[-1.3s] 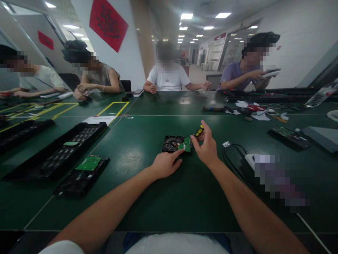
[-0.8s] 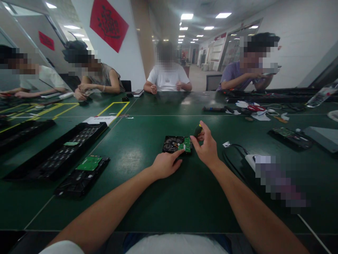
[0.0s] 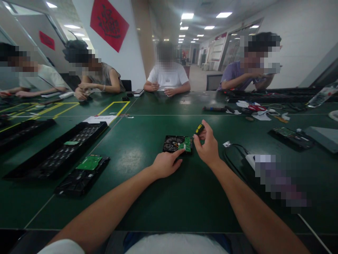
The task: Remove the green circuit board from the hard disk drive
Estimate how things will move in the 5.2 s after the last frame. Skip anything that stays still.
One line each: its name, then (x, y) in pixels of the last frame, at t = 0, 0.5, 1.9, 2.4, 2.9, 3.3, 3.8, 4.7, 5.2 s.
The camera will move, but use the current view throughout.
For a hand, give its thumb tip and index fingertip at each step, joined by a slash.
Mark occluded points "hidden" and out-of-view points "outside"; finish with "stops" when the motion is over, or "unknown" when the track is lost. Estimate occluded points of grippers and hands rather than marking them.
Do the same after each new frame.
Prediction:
black hard disk drive with green circuit board: (177, 145) (178, 144) (178, 145) (179, 143) (179, 142) (178, 139) (179, 140) (182, 141) (184, 142)
black and yellow screwdriver: (199, 131) (200, 130) (233, 147) (206, 139) (206, 141) (204, 143) (204, 143) (208, 139) (202, 138)
left hand: (181, 160)/(184, 149) (181, 160)/(184, 149) (182, 159)/(184, 149) (182, 158)/(184, 149) (171, 142)/(169, 134) (169, 144)/(165, 133) (177, 150)/(168, 134) (177, 138)/(171, 131) (178, 140)/(174, 132)
right hand: (196, 136)/(203, 120) (195, 135)/(205, 121) (228, 143)/(232, 138) (203, 140)/(205, 139) (204, 141)/(206, 141) (203, 142)/(202, 143) (203, 142)/(202, 142) (200, 138)/(199, 139) (194, 137)/(193, 138)

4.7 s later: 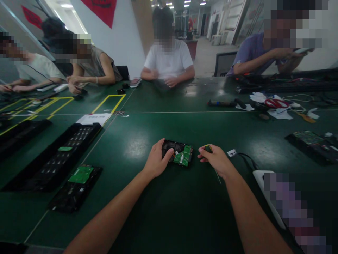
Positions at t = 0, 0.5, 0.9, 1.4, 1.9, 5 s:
black and yellow screwdriver: (209, 150) (202, 148) (200, 149) (201, 149) (203, 148) (214, 144)
right hand: (200, 149)/(199, 149) (192, 148)/(191, 147) (192, 147)/(192, 148) (191, 148)/(192, 148) (193, 145)/(194, 147) (209, 145)/(217, 135)

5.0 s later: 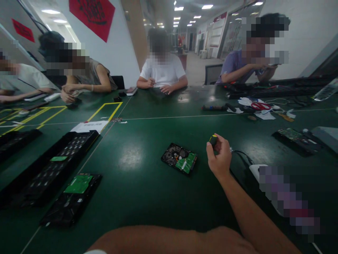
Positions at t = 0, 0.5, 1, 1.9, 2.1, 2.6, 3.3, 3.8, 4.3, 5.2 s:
black hard disk drive with green circuit board: (179, 158) (178, 156) (178, 154) (177, 146) (175, 144) (173, 139) stops
black and yellow screwdriver: (213, 142) (210, 141) (208, 138) (207, 140) (206, 138) (196, 127) (193, 130) (195, 131) (195, 131) (184, 126)
right hand: (209, 143)/(215, 133) (205, 143)/(215, 134) (203, 139)/(213, 130) (202, 142)/(211, 131) (199, 140)/(207, 130) (192, 130)/(199, 120) (188, 135)/(195, 126) (188, 135)/(200, 123) (189, 135)/(200, 123) (183, 123)/(180, 120)

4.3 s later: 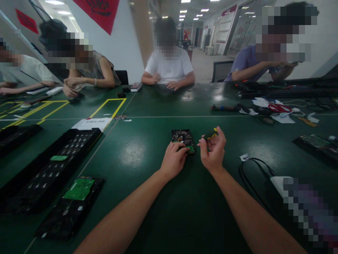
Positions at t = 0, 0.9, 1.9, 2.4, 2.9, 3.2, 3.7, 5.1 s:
black and yellow screwdriver: (211, 135) (200, 131) stops
right hand: (203, 140)/(218, 127) (200, 127)/(196, 123) (196, 128)/(197, 128) (198, 127)/(194, 128) (197, 132)/(192, 130) stops

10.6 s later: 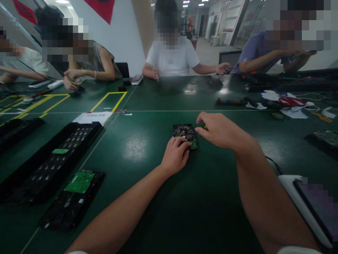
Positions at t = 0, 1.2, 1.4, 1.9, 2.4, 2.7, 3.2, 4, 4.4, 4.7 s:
right hand: (199, 127)/(197, 124) (197, 128)/(194, 124) (196, 127)/(195, 123) (193, 122)/(193, 126) (197, 120)/(193, 128) (194, 120)/(198, 127) (198, 119)/(200, 126) (201, 128)/(196, 125) (198, 128)/(196, 125) (201, 129)/(196, 125)

